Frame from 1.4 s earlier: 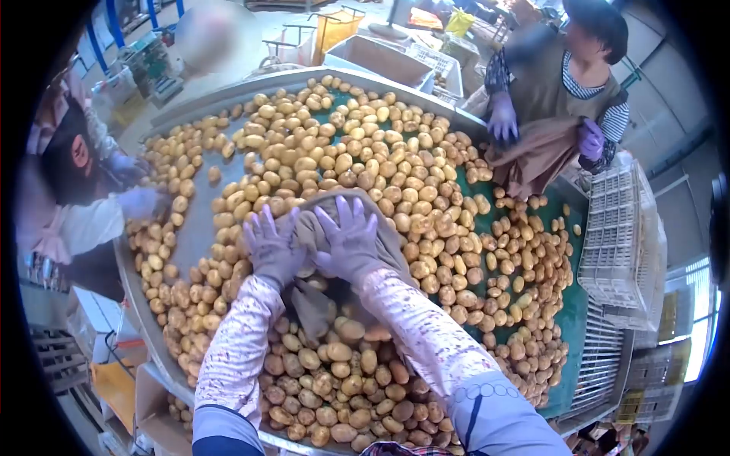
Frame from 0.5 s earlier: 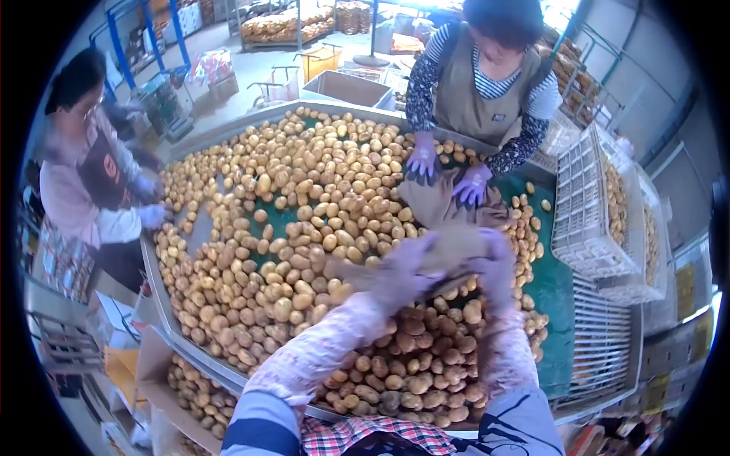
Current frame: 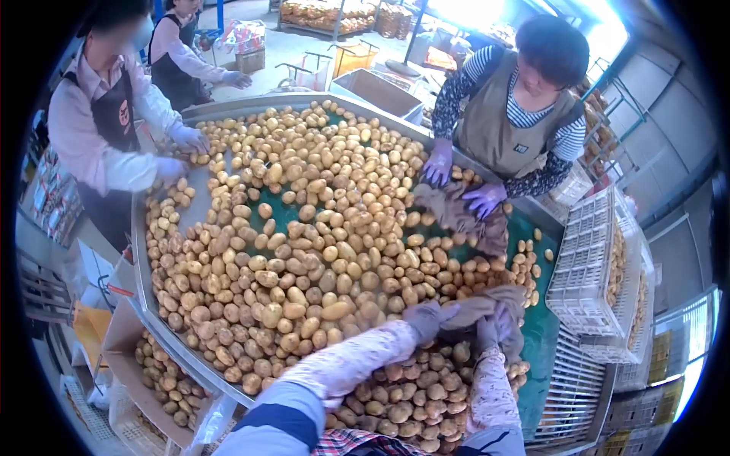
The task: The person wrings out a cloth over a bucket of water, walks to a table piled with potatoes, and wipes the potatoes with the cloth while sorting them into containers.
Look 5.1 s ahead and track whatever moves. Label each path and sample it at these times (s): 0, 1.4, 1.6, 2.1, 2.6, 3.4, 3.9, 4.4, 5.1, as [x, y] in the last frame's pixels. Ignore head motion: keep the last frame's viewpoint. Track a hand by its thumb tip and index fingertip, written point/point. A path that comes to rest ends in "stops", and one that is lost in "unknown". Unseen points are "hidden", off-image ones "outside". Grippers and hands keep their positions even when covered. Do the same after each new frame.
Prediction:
grey-brown wiping cloth: [485, 310] [317, 279] [329, 274] [326, 244] [302, 230] [316, 310] [307, 316] [373, 386] [273, 243]
yellow-brown potato: hidden hidden hidden [257, 256] [211, 300] hidden hidden hidden hidden
yellow-brown potato: hidden hidden hidden hidden hidden hidden [235, 345] [235, 396] [192, 403]
pile of potatoes: [319, 256] [280, 230] [298, 230] [294, 223] [263, 234] [252, 254] [272, 262] [278, 305] [222, 241]
left hand: [446, 317]/[450, 306] [267, 204]/[265, 183] [284, 190]/[283, 172] [265, 259]/[264, 253] [210, 284]/[218, 285] [224, 290]/[221, 278] [199, 326]/[235, 313] [213, 391]/[235, 380] [177, 387]/[191, 386]
right hand: [473, 314]/[498, 301] [335, 302]/[361, 274] [325, 298]/[357, 270] [318, 281]/[335, 257] [282, 236]/[310, 210] [314, 365]/[318, 334] [304, 345]/[302, 323] [375, 430]/[368, 399] [244, 261]/[251, 220]

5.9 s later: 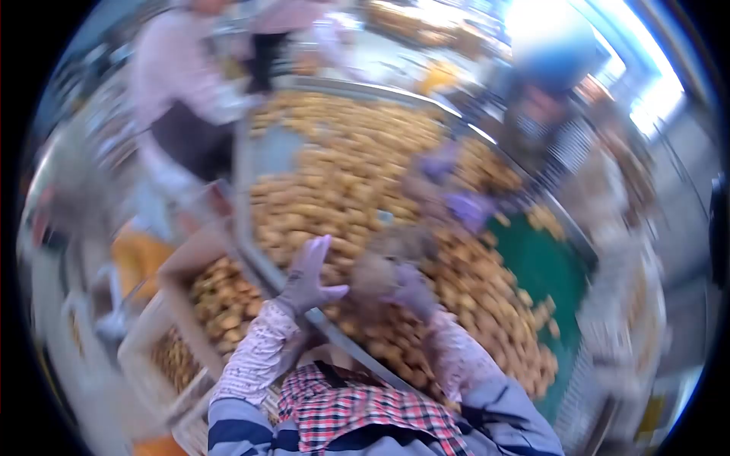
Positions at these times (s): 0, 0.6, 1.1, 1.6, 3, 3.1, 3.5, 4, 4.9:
grey-brown wiping cloth: [388, 260] [563, 350] [493, 289] [423, 226] [518, 351] [509, 325] [448, 238] [582, 338] [476, 304]
pile of potatoes: [365, 211] [461, 285] [407, 224] [430, 197] [452, 259] [448, 244] [455, 226] [545, 288] [483, 225]
left hand: [339, 285]/[325, 242] [543, 357]/[563, 341] [478, 286]/[492, 281] [370, 231]/[389, 215] [485, 371]/[504, 371] [474, 343]/[492, 344] [390, 245]/[411, 236] [556, 351]/[568, 333] [453, 305]/[470, 299]
right hand: [381, 298]/[389, 274] [555, 362]/[576, 348] [500, 292]/[518, 273] [419, 227]/[430, 213] [513, 356]/[518, 345] [489, 324]/[501, 317] [438, 243]/[453, 233] [588, 347]/[593, 337] [490, 278]/[495, 268]

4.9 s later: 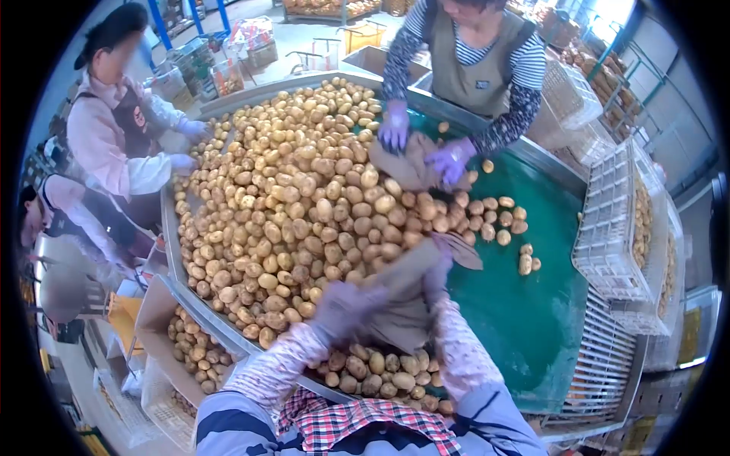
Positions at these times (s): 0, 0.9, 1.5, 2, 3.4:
grey-brown wiping cloth: [405, 291] [483, 379] [370, 287] [293, 212] [381, 228]
pile of potatoes: [302, 217] [370, 290] [329, 210] [348, 196] [374, 170]
left hand: [364, 301]/[384, 290] [435, 418]/[439, 417] [326, 300]/[329, 301] [262, 231]/[265, 227] [332, 255]/[339, 247]
right hand: [425, 252]/[430, 237] [481, 398]/[500, 382] [356, 304]/[373, 289] [289, 224]/[298, 211] [374, 189]/[371, 183]

